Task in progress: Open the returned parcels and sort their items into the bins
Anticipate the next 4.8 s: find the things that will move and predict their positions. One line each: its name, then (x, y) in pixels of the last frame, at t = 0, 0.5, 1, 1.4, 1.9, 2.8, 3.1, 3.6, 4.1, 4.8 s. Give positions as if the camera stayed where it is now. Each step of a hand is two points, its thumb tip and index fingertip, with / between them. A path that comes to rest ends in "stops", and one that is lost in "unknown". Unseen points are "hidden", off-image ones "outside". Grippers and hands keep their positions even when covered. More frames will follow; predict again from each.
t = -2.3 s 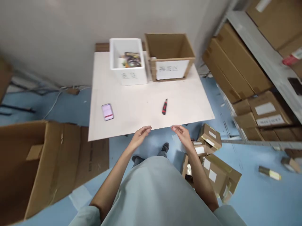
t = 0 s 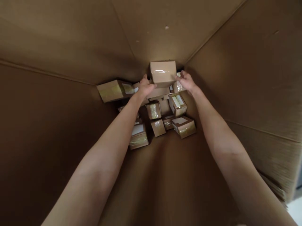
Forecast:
small cardboard parcel with white triangle mark: (163, 73) (148, 118) hidden outside outside outside stops
right hand: (172, 74)/(176, 69) (159, 113)/(161, 102) unknown

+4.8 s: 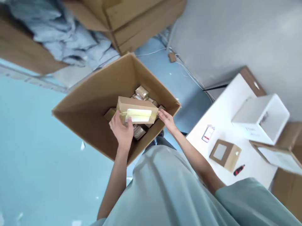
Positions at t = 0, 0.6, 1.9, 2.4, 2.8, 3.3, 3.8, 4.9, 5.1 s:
cardboard parcel with yellow tape and white labels: (137, 110) (222, 143) (234, 154) stops
long cardboard parcel with yellow tape and white labels: (110, 114) (110, 114) (110, 114) (110, 114) (110, 114) (112, 114) (122, 110) (236, 157) (230, 156)
left hand: (130, 117)/(120, 109) (230, 143)/(233, 133) (175, 144)/(174, 138) (135, 138)/(134, 135) (125, 123)/(115, 120) (118, 110)/(106, 110) (126, 116)/(113, 110) (235, 166)/(227, 153) (232, 162)/(224, 148)
right hand: (159, 112)/(158, 108) (228, 163)/(224, 159) (200, 145)/(195, 142) (151, 134)/(149, 132) (141, 122)/(141, 123) (136, 120)/(136, 120) (131, 117)/(133, 118) (236, 168)/(234, 162) (244, 176)/(245, 170)

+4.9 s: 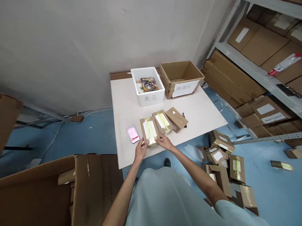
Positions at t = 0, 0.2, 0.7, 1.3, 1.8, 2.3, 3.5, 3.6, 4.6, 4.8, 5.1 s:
small cardboard parcel with white triangle mark: (177, 119) (177, 119) (181, 112) (189, 100) (191, 95) stops
cardboard parcel with yellow tape and white labels: (162, 122) (162, 122) (168, 113) (177, 102) (178, 100) stops
long cardboard parcel with yellow tape and white labels: (150, 131) (156, 131) (158, 120) (169, 107) (168, 108) (173, 113) (166, 132) (167, 133) (168, 130) stops
left hand: (150, 140)/(147, 136) (156, 135)/(148, 132) (157, 122)/(153, 119) (169, 109)/(165, 106) (174, 113)/(165, 114) (177, 121)/(174, 124) (157, 139)/(155, 135) (157, 138)/(155, 135) (162, 135)/(158, 134) (162, 131)/(158, 131) (165, 138)/(157, 133)
right hand: (154, 140)/(153, 135) (174, 130)/(173, 125) (181, 123)/(186, 118) (189, 108)/(194, 105) (188, 101)/(189, 96) (173, 106)/(170, 104) (176, 132)/(177, 126) (177, 131)/(178, 126) (181, 127)/(179, 127) (181, 123)/(179, 124) (183, 126)/(180, 125)

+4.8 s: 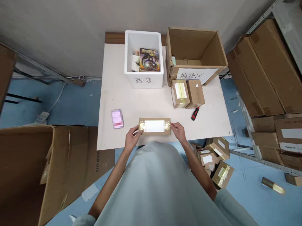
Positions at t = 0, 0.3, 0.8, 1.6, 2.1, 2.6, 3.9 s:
long cardboard parcel with yellow tape and white labels: (155, 126) (156, 126) (157, 126) (157, 127) (166, 126) (156, 127) (155, 125)
left hand: (142, 130)/(140, 126) (145, 136)/(140, 127) (147, 134)/(145, 128) (144, 132)/(139, 128) (163, 135)/(163, 128) (143, 132)/(140, 130) (141, 129)/(140, 126)
right hand: (170, 125)/(168, 123) (172, 127)/(170, 124) (169, 131)/(168, 125) (169, 130)/(170, 128) (180, 128)/(179, 127) (164, 130)/(166, 126) (169, 124)/(169, 121)

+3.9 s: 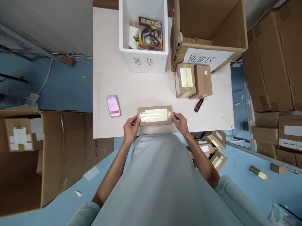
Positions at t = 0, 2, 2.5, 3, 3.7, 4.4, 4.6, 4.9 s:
long cardboard parcel with yellow tape and white labels: (155, 116) (152, 118) (154, 118) (161, 118) stops
red and black utility knife: (199, 105) (198, 103) (199, 110) (175, 119) (156, 118) (151, 119) (154, 119) (177, 117)
left hand: (140, 119)/(138, 116) (135, 107)/(133, 106) (140, 117)/(138, 115) (148, 121)/(148, 116) stops
right hand: (171, 116)/(170, 112) (205, 94)/(200, 96) (197, 106)/(198, 106) (175, 120)/(174, 115) (157, 121)/(152, 116) (158, 119)/(150, 116) (160, 119)/(155, 117) (184, 119)/(177, 116)

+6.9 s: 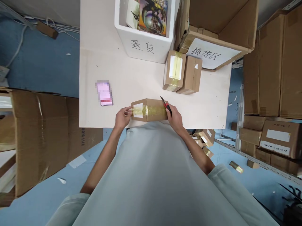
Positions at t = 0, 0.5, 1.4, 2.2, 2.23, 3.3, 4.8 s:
long cardboard parcel with yellow tape and white labels: (149, 110) (158, 111) (158, 109) (160, 109) stops
red and black utility knife: (167, 106) (176, 104) (157, 121) (157, 125) (157, 125) (158, 123) (177, 117)
left hand: (133, 112)/(133, 108) (147, 103)/(149, 100) (155, 107)/(154, 104) (155, 106)/(153, 103) (155, 106)/(153, 103) (156, 107)/(152, 104) (171, 110)/(173, 111)
right hand: (168, 110)/(165, 103) (176, 108)/(175, 99) (159, 126)/(157, 114) (162, 136)/(158, 122) (162, 135)/(159, 121) (163, 136)/(157, 122) (179, 123)/(179, 113)

